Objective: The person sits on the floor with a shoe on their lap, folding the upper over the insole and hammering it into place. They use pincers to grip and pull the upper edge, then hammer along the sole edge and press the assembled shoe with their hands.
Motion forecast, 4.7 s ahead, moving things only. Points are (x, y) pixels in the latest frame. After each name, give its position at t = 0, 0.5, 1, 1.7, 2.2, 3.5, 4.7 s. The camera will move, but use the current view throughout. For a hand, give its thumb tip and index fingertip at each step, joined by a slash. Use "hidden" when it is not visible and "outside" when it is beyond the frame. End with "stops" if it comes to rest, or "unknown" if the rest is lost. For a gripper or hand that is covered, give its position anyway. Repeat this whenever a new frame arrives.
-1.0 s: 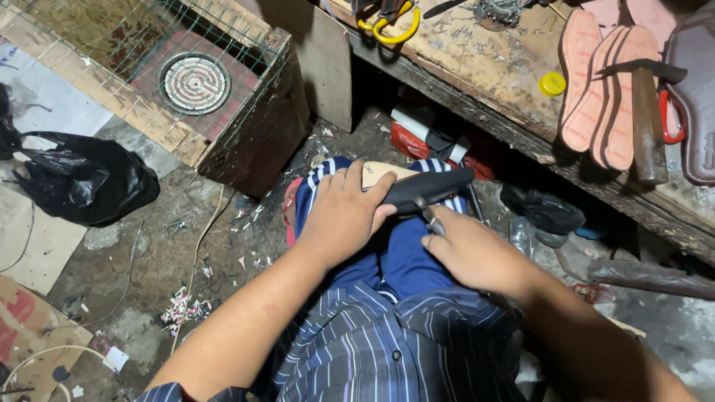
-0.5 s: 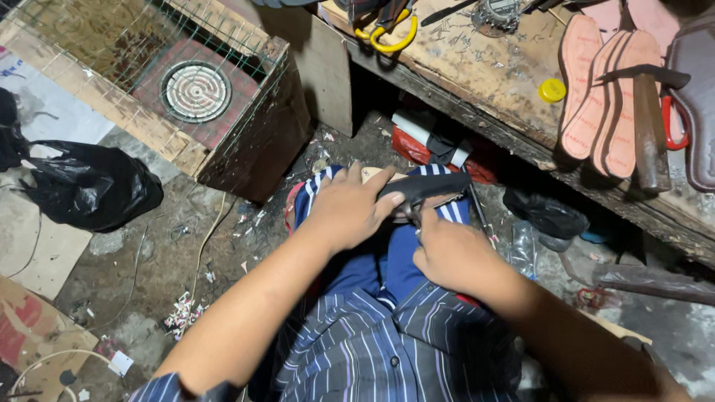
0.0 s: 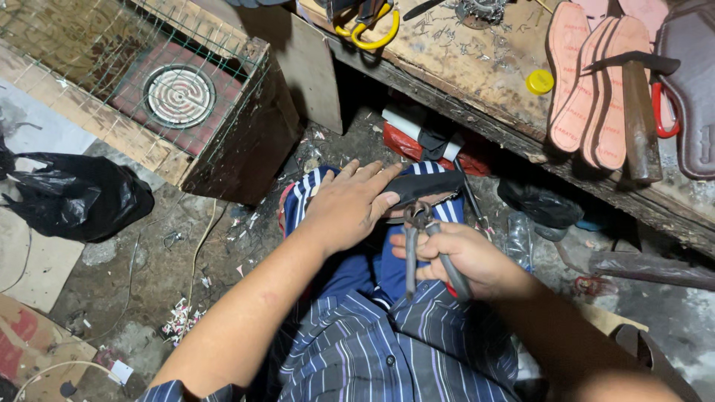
black shoe on a last with pink insole: (407, 190) (401, 191) (401, 196) (403, 194) (407, 193) (383, 204) (349, 198)
metal pincers with grey handles: (426, 240) (426, 223) (422, 220) (418, 226) (437, 295) (437, 295) (433, 281)
wooden-handled hammer: (638, 107) (638, 107) (638, 107) (638, 107) (637, 101) (416, 241) (614, 111)
left hand: (394, 198)/(398, 164) (395, 202)/(392, 175) (392, 216)/(394, 174) (411, 201)/(391, 182) (413, 200)/(393, 177) (371, 168)/(389, 184) (308, 221)/(289, 185)
right hand: (421, 245)/(401, 226) (421, 233)/(425, 215) (434, 242)/(440, 228) (440, 247)/(440, 236) (592, 157)/(631, 138) (414, 259)/(425, 245) (428, 301)/(436, 265)

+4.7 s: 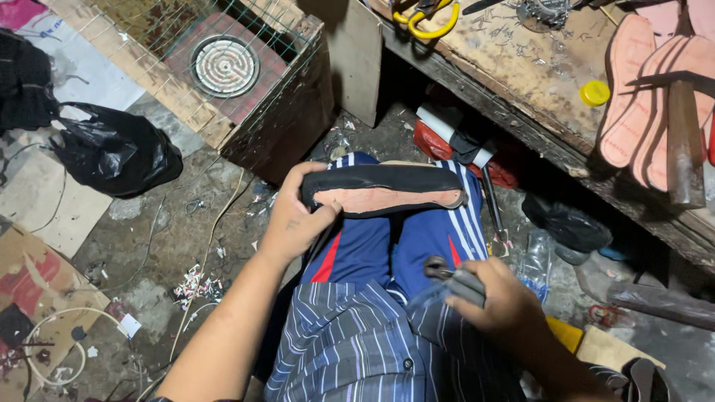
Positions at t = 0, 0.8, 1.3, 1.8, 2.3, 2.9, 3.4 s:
black shoe on a last with pink insole: (383, 188) (395, 189) (389, 194) (393, 190) (396, 191) (404, 187) (410, 185)
metal pincers with grey handles: (456, 284) (403, 239) (385, 235) (393, 233) (385, 230) (402, 223) (405, 219)
left hand: (339, 205)/(326, 166) (374, 233)/(367, 190) (362, 233)/(362, 185) (369, 226)/(368, 184) (373, 208)/(381, 180) (380, 211)/(391, 179) (389, 207)/(398, 175)
right hand: (447, 304)/(459, 269) (403, 254)/(407, 227) (394, 259)/(405, 246) (402, 252)/(407, 231) (394, 255)/(404, 239) (411, 241)/(420, 228) (428, 242)/(425, 218)

